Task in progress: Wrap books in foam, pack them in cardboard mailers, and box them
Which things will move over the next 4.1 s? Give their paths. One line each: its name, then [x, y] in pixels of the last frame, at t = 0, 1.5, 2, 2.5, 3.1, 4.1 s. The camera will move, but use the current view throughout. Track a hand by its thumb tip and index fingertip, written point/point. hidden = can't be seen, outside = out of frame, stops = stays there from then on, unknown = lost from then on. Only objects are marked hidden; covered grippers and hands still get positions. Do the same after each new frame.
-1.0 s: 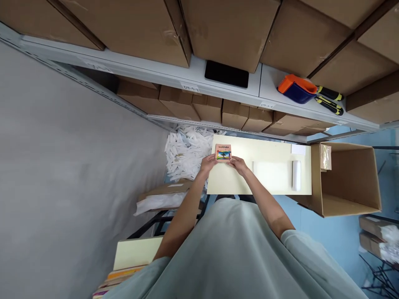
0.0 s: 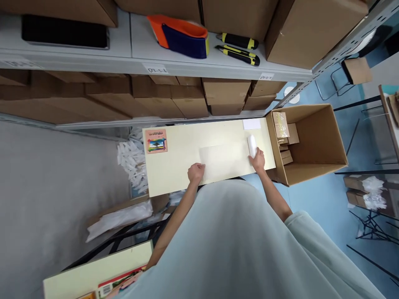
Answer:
white foam roll: [252, 147] [258, 141] [261, 145] [267, 148] stops
white foam sheet: [223, 159] [205, 149] [207, 141] [211, 154] [212, 160] [202, 165]
right hand: [250, 156]/[257, 148] [257, 148]/[260, 140] [258, 148]/[262, 137] [264, 152]/[267, 152] [262, 152]/[267, 151] [144, 150]/[159, 145]

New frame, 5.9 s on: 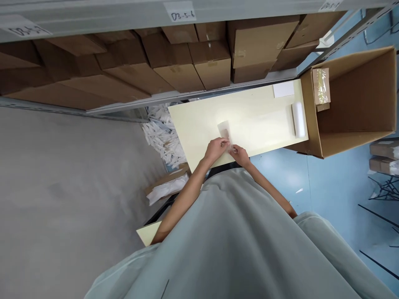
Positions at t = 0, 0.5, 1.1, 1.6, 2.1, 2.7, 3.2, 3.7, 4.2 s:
white foam sheet: [225, 134] [234, 133] [232, 135] [232, 135] [232, 135] [232, 134] [232, 136] stops
yellow and black utility knife: outside outside outside outside [268, 98] [250, 134] [246, 130] [243, 130] [242, 129]
left hand: [227, 143]/[230, 143] [237, 138]/[240, 136] [266, 61]/[267, 57] [271, 17]/[274, 13] [220, 138]/[219, 133] [239, 135]/[239, 131] [238, 135]/[236, 124] stops
right hand: [227, 151]/[228, 150] [241, 145]/[241, 148] [285, 42]/[279, 38] outside [270, 103]/[268, 96] [251, 140]/[251, 133] [246, 137]/[247, 127] [244, 137]/[243, 127] [245, 137]/[243, 129]

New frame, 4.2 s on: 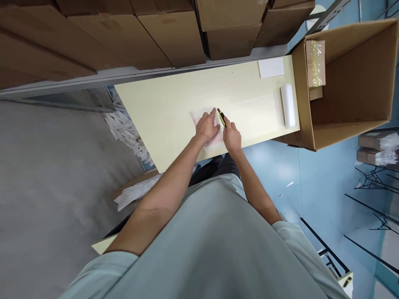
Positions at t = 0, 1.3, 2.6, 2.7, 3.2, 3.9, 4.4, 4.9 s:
small pink book: [208, 130] [207, 128] [209, 124] [208, 126] [207, 128] [188, 135] [161, 124] [146, 100]
white foam sheet: [208, 127] [208, 125] [208, 124] [207, 125] [208, 126] [187, 132] [160, 124] [145, 100]
yellow and black utility knife: [222, 118] [250, 141] outside stops
left hand: [218, 125]/[216, 108] [223, 124]/[216, 107] [204, 142]/[200, 133] [209, 142]/[202, 130] [208, 138]/[206, 130] [183, 139]/[187, 134] [155, 129]/[166, 128] [177, 114]/[92, 69]
right hand: [226, 128]/[223, 117] [250, 146]/[252, 138] [232, 61]/[223, 56] [225, 116]/[220, 113] [221, 144]/[215, 138] [205, 133]/[212, 122] [174, 122]/[190, 118] [185, 98]/[189, 109]

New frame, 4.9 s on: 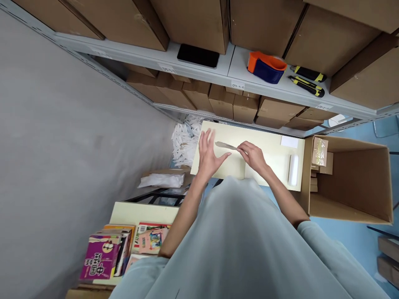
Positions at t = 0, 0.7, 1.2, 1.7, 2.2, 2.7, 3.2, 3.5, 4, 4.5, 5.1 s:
small pink book: [227, 146] [234, 158] [228, 157] [234, 151] [230, 147] [222, 149] [213, 149] [211, 141] [210, 135] stops
white foam sheet: [227, 146] [233, 160] [228, 158] [233, 153] [230, 147] [223, 150] [213, 150] [210, 141] [210, 134] stops
left hand: [231, 153]/[217, 132] [234, 146]/[233, 149] [225, 143]/[224, 149] [225, 149]/[224, 148] [228, 150]/[221, 149] [218, 151]/[212, 143] [203, 152]/[203, 148] [202, 144]/[203, 139] [202, 141]/[202, 138] [187, 183]/[188, 183] outside/[140, 296]
right hand: [238, 148]/[236, 152] [246, 149]/[242, 150] [242, 163]/[232, 151] [229, 159]/[226, 157] [232, 158]/[235, 150] [229, 152]/[231, 151] [216, 153]/[221, 154] [215, 144]/[216, 144] [219, 140]/[219, 140] [207, 163]/[208, 162] [139, 293]/[149, 275]

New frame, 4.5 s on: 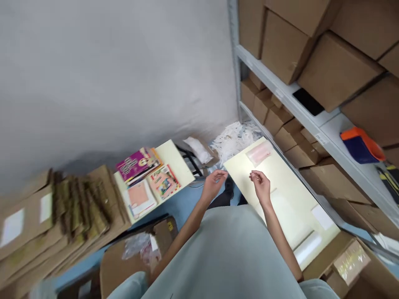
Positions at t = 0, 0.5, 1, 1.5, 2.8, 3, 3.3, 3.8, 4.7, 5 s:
brown cardboard mailer box: [25, 220] [25, 220] [25, 220] [21, 224] [108, 201] [148, 197] [204, 196] [273, 193] [282, 203] [283, 193]
left hand: [228, 174]/[226, 175] [135, 225]/[143, 222] outside outside [43, 262]/[63, 249] [62, 251]/[86, 232] [156, 226]/[169, 206] [258, 182]/[254, 174] [272, 178]/[273, 177] [267, 175]/[269, 174]
right hand: [252, 173]/[251, 172] [154, 222]/[162, 215] outside/[23, 288] outside [89, 256]/[117, 245] [161, 231]/[181, 215] [247, 222]/[257, 207] [304, 230]/[304, 225] [301, 233]/[298, 232] [307, 221]/[305, 215]

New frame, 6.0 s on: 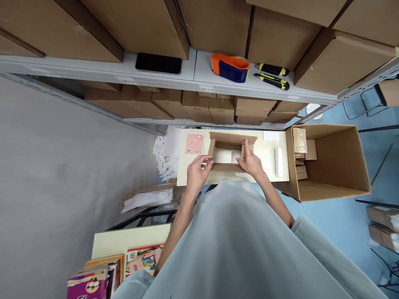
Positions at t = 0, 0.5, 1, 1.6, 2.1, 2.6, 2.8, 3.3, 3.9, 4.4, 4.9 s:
brown cardboard mailer box: [229, 153] [230, 157] [229, 154] [223, 149] [223, 153] [211, 158] [193, 159] stops
orange and blue tape dispenser: [230, 68] [230, 68] [230, 68] [230, 68] [230, 68] [230, 68] [230, 68] [224, 63] [213, 145] [213, 160] [214, 170]
left hand: [212, 161]/[214, 159] [222, 170]/[216, 156] [213, 155]/[211, 149] [211, 147]/[208, 146] [213, 153]/[210, 152] [211, 148]/[209, 148] [211, 123]/[211, 121] [215, 98]/[219, 94] [209, 161]/[209, 160] [191, 153]/[193, 144] [202, 157]/[203, 160]
right hand: [238, 158]/[244, 141] [250, 153]/[254, 143] [247, 156]/[246, 152] [243, 149]/[244, 147] [242, 150]/[243, 149] [239, 144]/[241, 143] [236, 109]/[238, 103] [230, 76]/[232, 66] [208, 158]/[211, 149] [213, 171]/[215, 163] [217, 178]/[222, 173]

